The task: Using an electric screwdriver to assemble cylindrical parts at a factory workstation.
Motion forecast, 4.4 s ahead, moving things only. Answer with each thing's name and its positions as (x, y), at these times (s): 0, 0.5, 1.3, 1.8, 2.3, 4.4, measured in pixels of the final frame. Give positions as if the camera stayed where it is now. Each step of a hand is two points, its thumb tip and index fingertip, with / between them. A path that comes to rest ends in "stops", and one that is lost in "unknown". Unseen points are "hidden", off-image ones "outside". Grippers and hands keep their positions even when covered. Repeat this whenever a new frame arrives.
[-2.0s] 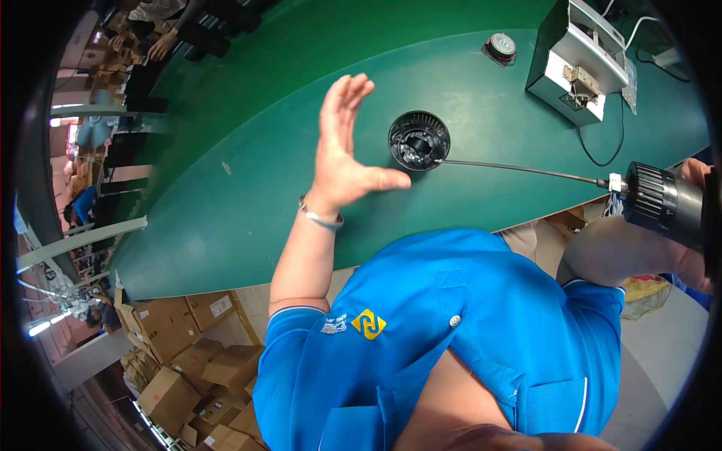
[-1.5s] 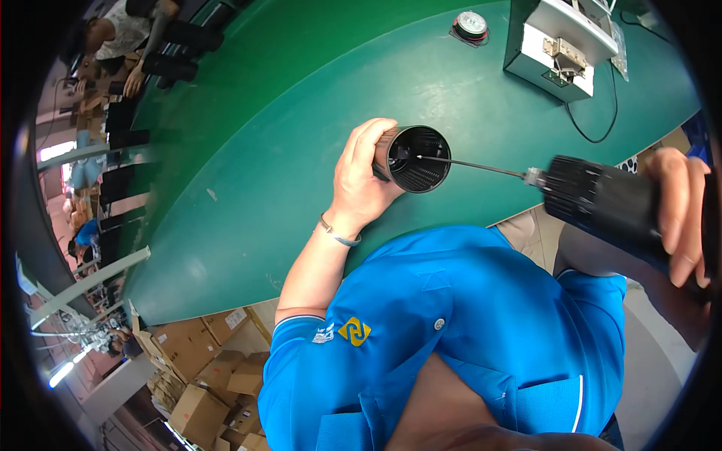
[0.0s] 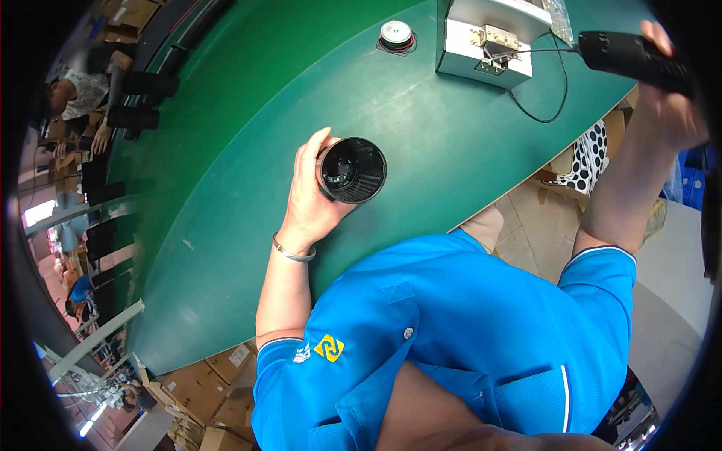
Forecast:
black electric screwdriver: hidden hidden (498, 199) (504, 253) (594, 132) hidden
black ribbed cylindrical housing: (350, 170) (365, 190) (365, 191) (364, 204) (253, 83) hidden
black ribbed cylindrical housing: (150, 85) (150, 85) (150, 85) (150, 85) (150, 85) (360, 182)
left hand: (358, 186)/(334, 142) (368, 190)/(334, 153) (371, 188)/(336, 161) (368, 190)/(339, 170) (269, 69)/(267, 75) (368, 183)/(335, 152)

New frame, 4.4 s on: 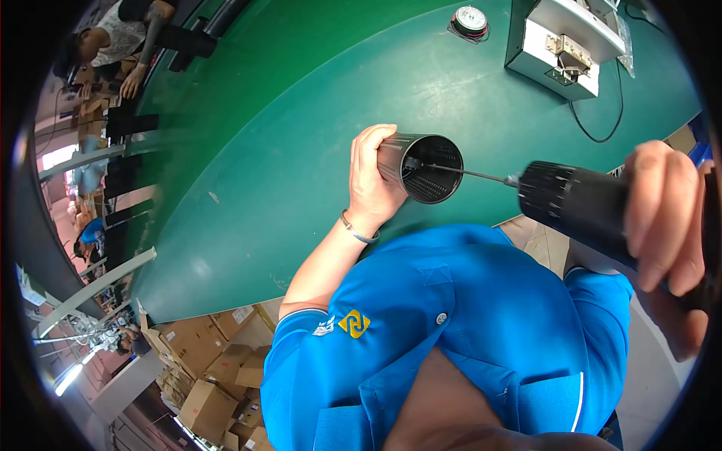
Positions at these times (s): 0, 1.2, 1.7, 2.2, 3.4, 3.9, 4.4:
black ribbed cylindrical housing: (420, 166) (381, 128) (419, 172) (429, 170) (410, 131) (421, 173) (434, 182)
left hand: (417, 165)/(391, 129) (395, 160)/(382, 114) (421, 168)/(389, 115) (419, 163)/(399, 127) (404, 166)/(394, 119) (428, 173)/(398, 129) (428, 169)/(403, 133)

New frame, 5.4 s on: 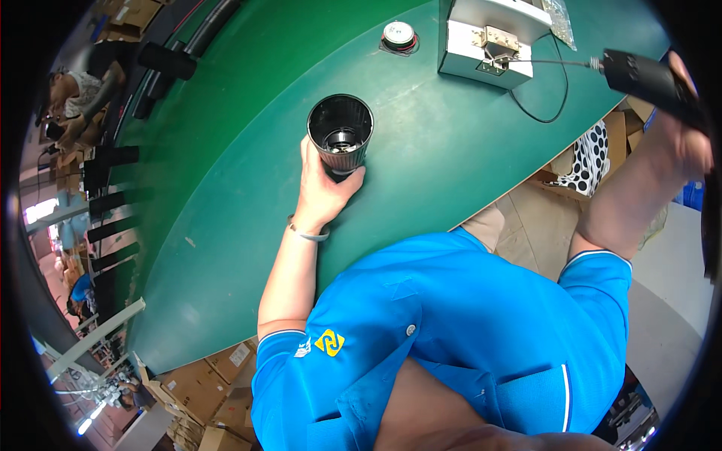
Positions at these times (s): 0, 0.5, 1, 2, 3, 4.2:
black ribbed cylindrical housing: (341, 135) (381, 174) (394, 189) (301, 91) outside hidden
black ribbed cylindrical housing: (167, 61) (167, 61) (167, 61) (167, 61) (182, 61) (323, 182)
left hand: (360, 174)/(331, 129) (383, 188)/(350, 140) (384, 190)/(357, 156) (320, 109)/(304, 100) (199, 50)/(181, 58) (372, 185)/(344, 149)

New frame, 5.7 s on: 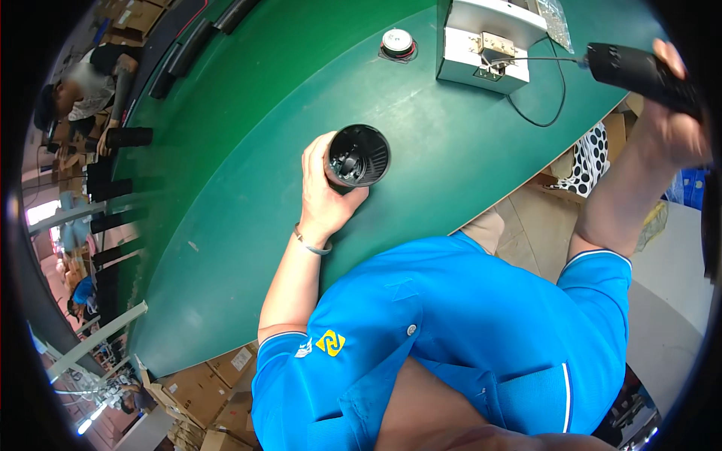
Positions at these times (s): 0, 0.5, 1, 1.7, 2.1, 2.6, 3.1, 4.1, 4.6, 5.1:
black electric screwdriver: hidden hidden (548, 183) (507, 185) (521, 190) (532, 195) (541, 198) hidden hidden (553, 219)
black ribbed cylindrical housing: (357, 158) (361, 187) (374, 186) (374, 172) (355, 148) (373, 185) (377, 182) (357, 156) (374, 189) (383, 192)
left hand: (360, 179)/(337, 136) (373, 189)/(341, 153) (381, 185)/(352, 153) (384, 182)/(351, 148) (362, 174)/(331, 128) (378, 192)/(342, 148) (378, 186)/(347, 156) (365, 186)/(336, 140) (379, 193)/(347, 152) (381, 192)/(353, 158)

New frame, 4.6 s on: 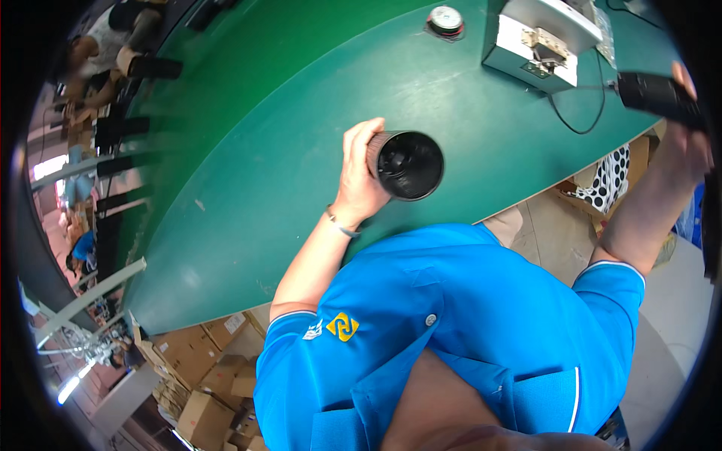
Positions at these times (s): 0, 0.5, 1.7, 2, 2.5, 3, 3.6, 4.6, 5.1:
black electric screwdriver: hidden (603, 221) (638, 213) (599, 138) (608, 139) (607, 121) (615, 109) hidden hidden
black ribbed cylindrical housing: (405, 163) (409, 179) (340, 220) (280, 124) (173, 31) stops
black ribbed cylindrical housing: hidden hidden (153, 66) (153, 66) (153, 66) (159, 52) (267, 11) (381, 141) (388, 146)
left hand: (406, 169)/(380, 122) (409, 168)/(387, 129) (411, 177)/(381, 141) (370, 136)/(347, 113) (316, 13)/(304, 16) (188, 45)/(165, 70) (299, 47)/(286, 33) (396, 161)/(372, 123) (402, 176)/(373, 131)

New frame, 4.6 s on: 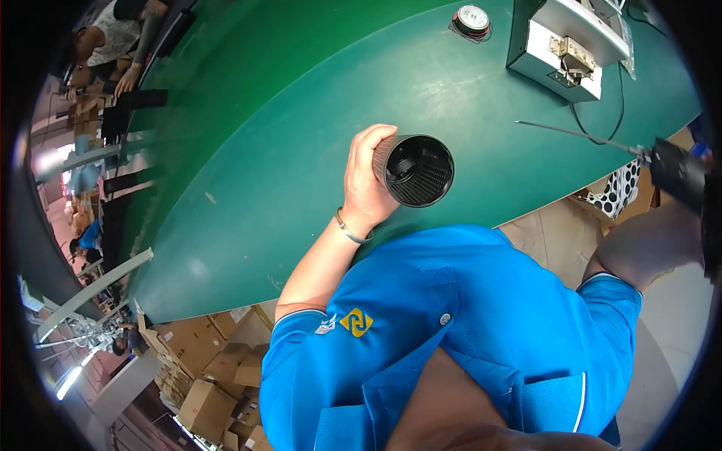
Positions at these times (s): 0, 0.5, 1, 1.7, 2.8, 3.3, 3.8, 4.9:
black electric screwdriver: hidden hidden (619, 219) (628, 214) hidden hidden (620, 251) hidden
black ribbed cylindrical housing: (413, 169) (419, 173) (423, 182) (426, 180) (432, 152) (431, 203) (446, 193) (412, 165)
left hand: (416, 169)/(394, 129) (421, 184)/(395, 138) (410, 189)/(395, 139) (415, 187)/(398, 139) (405, 178)/(390, 122) (422, 179)/(403, 139) (431, 182)/(407, 137) (406, 181)/(390, 129)

